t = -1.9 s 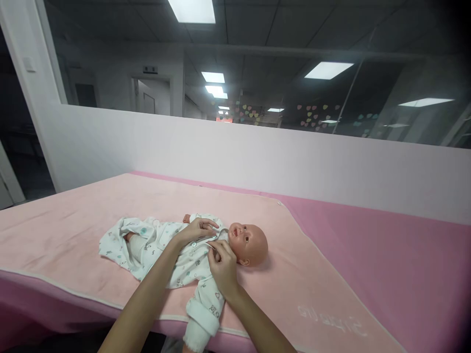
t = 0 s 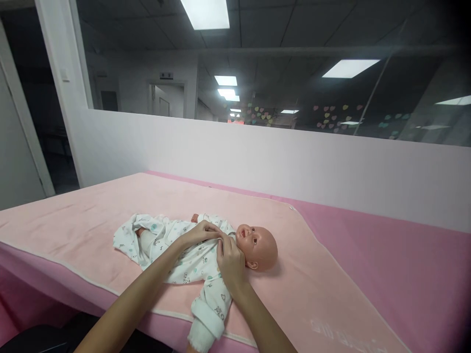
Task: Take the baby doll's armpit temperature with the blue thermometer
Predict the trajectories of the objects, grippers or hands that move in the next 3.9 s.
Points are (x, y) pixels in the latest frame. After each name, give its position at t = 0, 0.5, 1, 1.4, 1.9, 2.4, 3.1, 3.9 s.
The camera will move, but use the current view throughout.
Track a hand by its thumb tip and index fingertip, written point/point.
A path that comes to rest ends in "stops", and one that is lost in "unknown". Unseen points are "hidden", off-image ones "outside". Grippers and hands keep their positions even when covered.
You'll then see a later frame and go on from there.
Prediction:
left hand: (222, 236)/(226, 236) (216, 241)/(224, 237) (217, 240)/(222, 237) (216, 237)/(222, 235) (217, 235)/(220, 234) (216, 234)/(220, 233) (202, 236)/(203, 238) (200, 247)/(200, 238)
right hand: (222, 241)/(219, 233) (222, 242)/(215, 232) (223, 243)/(216, 234) (222, 243)/(216, 242) (221, 242)/(215, 234) (220, 241)/(216, 234) (202, 240)/(198, 236) (205, 239)/(202, 240)

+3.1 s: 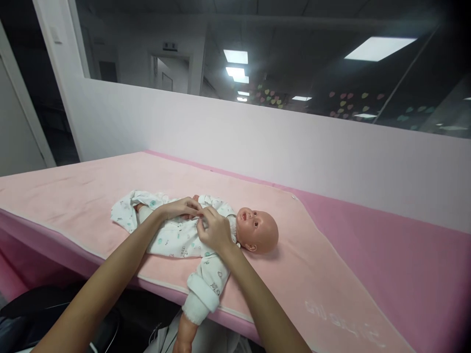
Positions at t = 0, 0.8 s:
left hand: (201, 215)/(203, 218) (199, 226)/(200, 218)

